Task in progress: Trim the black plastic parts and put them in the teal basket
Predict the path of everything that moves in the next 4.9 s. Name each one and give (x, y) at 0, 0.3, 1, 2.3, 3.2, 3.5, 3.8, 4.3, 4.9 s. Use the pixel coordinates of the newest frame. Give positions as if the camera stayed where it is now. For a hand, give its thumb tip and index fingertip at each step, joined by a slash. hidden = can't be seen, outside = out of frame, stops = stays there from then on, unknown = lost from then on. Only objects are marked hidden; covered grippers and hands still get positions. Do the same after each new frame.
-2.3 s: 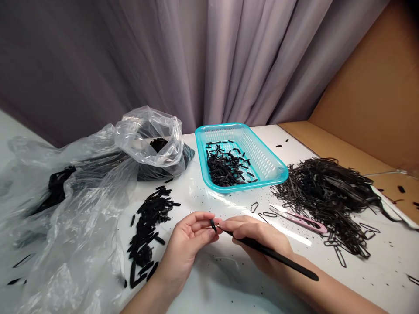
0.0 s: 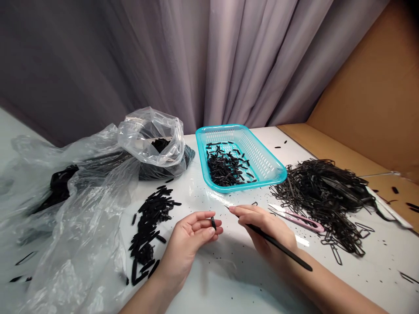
black tweezers: (271, 241) (269, 223) (244, 234) (248, 231) (264, 221) (258, 210) (255, 214) (253, 223) (254, 222)
left hand: (215, 224)/(215, 214) (215, 225)/(215, 214) (216, 227)/(212, 211) (185, 188)/(191, 189) (211, 227)/(209, 224) (206, 225)/(208, 223) (208, 226)/(211, 225) (215, 233)/(213, 223) (217, 234)/(213, 224)
right hand: (246, 225)/(237, 223) (244, 224)/(240, 214) (251, 216)/(226, 206) (243, 217)/(230, 217) (238, 220)/(243, 215) (244, 208)/(240, 205) (242, 213)/(238, 206) (234, 230)/(234, 220) (234, 227)/(233, 219)

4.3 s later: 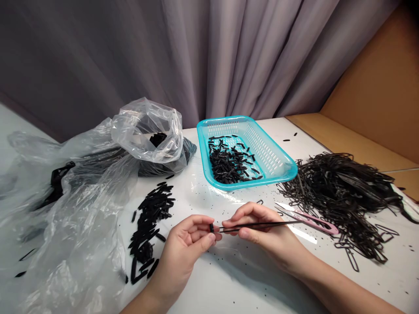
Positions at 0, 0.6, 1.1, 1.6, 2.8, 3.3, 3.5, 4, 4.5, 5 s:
black tweezers: (258, 225) (259, 225) (259, 224) (255, 218) (247, 216) (257, 216) (258, 222) (259, 223) (258, 219) (250, 216)
right hand: (237, 232)/(237, 221) (236, 229)/(235, 220) (236, 229)/(236, 222) (236, 219)/(236, 215) (234, 215)/(234, 216) (237, 215)/(240, 212) (235, 222)/(239, 218) (235, 223)/(238, 220) (235, 220)/(237, 213) (236, 214)/(235, 209)

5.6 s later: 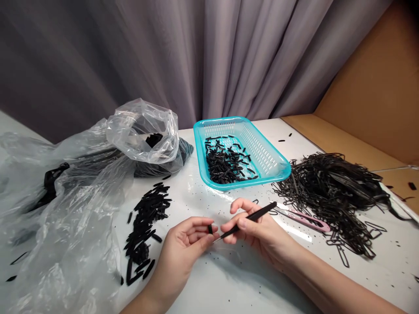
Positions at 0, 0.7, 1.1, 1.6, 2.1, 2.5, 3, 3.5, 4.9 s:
black tweezers: (246, 222) (262, 240) (263, 251) (256, 274) (270, 254) (265, 217) (262, 230) (254, 223) (251, 213)
small black plastic part: (210, 229) (209, 228) (209, 228) (208, 227) (207, 227) (205, 211) hidden hidden hidden
left hand: (217, 234)/(215, 225) (214, 234)/(212, 223) (214, 234)/(211, 222) (213, 232)/(210, 220) (211, 232)/(204, 215) (208, 218)/(207, 222) (186, 163)/(194, 165) (160, 216)/(166, 222) (215, 231)/(218, 220)
right hand: (236, 219)/(234, 214) (230, 238)/(230, 229) (228, 242)/(226, 234) (229, 252)/(215, 247) (235, 231)/(230, 223) (243, 208)/(245, 209) (237, 219)/(238, 220) (234, 217)/(231, 214) (241, 217)/(234, 216)

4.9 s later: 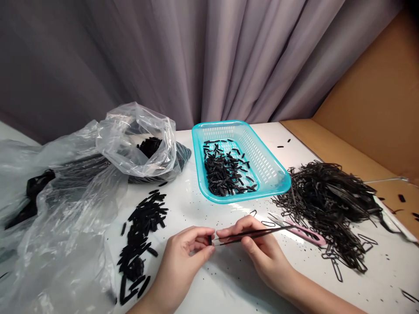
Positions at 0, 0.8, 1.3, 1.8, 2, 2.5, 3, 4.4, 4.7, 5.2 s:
black tweezers: (253, 234) (251, 229) (247, 225) (265, 244) (264, 244) (261, 243) (258, 240) (260, 236) (258, 234) (252, 227)
small black plastic part: (210, 240) (214, 245) stops
left hand: (214, 247)/(217, 234) (217, 253)/(223, 238) (220, 252)/(225, 241) stops
right hand: (242, 238)/(234, 235) (238, 230)/(235, 236) (238, 225)/(240, 234) (248, 248)/(242, 244) (243, 249)/(237, 244) (244, 247)/(237, 244) (242, 244)/(237, 242) (243, 238)/(238, 239) (241, 238)/(236, 238) (239, 225)/(237, 233)

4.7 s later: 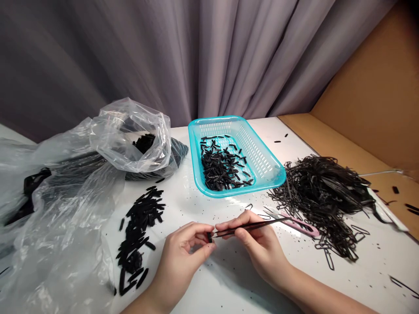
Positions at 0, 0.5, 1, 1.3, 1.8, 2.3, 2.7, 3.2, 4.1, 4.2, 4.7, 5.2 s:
black tweezers: (251, 226) (246, 219) (244, 219) (251, 212) (254, 207) (251, 209) (252, 210) (253, 209) (252, 208) (252, 209) (248, 216) (248, 219)
left hand: (214, 244)/(217, 232) (216, 245)/(218, 233) (215, 244)/(218, 233) (213, 241)/(208, 233) (220, 222)/(228, 191) (161, 214)/(159, 198) (182, 218)/(188, 225) (209, 230)/(208, 229) (205, 231)/(206, 230) (206, 232)/(207, 231) (211, 236)/(209, 235) (211, 237)/(209, 237)
right hand: (234, 229)/(230, 230) (233, 218)/(232, 226) (235, 215)/(234, 224) (243, 206)/(242, 216) (243, 203)/(242, 214) (241, 204)/(241, 215) (242, 204)/(243, 215) (251, 199)/(243, 208) (245, 202)/(237, 212) (246, 202)/(238, 214) (233, 219)/(233, 222) (230, 223)/(230, 226)

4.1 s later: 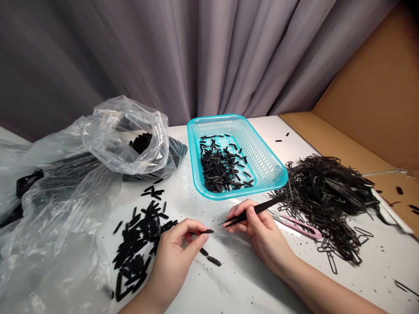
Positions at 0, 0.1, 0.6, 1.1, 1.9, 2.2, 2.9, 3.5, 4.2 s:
black tweezers: (253, 211) (253, 212) (249, 220) (249, 222) (246, 220) (244, 218) (253, 221) (259, 232) (260, 236)
small black plastic part: (207, 231) (206, 234) (209, 237) (209, 237) (211, 239) (212, 241) (214, 238) stops
left hand: (205, 234)/(205, 233) (205, 235)/(206, 234) (211, 239)/(208, 239) (210, 241)/(208, 240) (212, 241)/(210, 242) (212, 243)/(212, 244) (210, 237)/(212, 237) stops
right hand: (246, 204)/(237, 215) (247, 205)/(239, 217) (234, 223)/(233, 225) (231, 226)/(230, 230) (231, 222)/(230, 230) (229, 221)/(230, 231) (235, 221)/(235, 230) (235, 237)/(229, 236) (234, 241)/(229, 238)

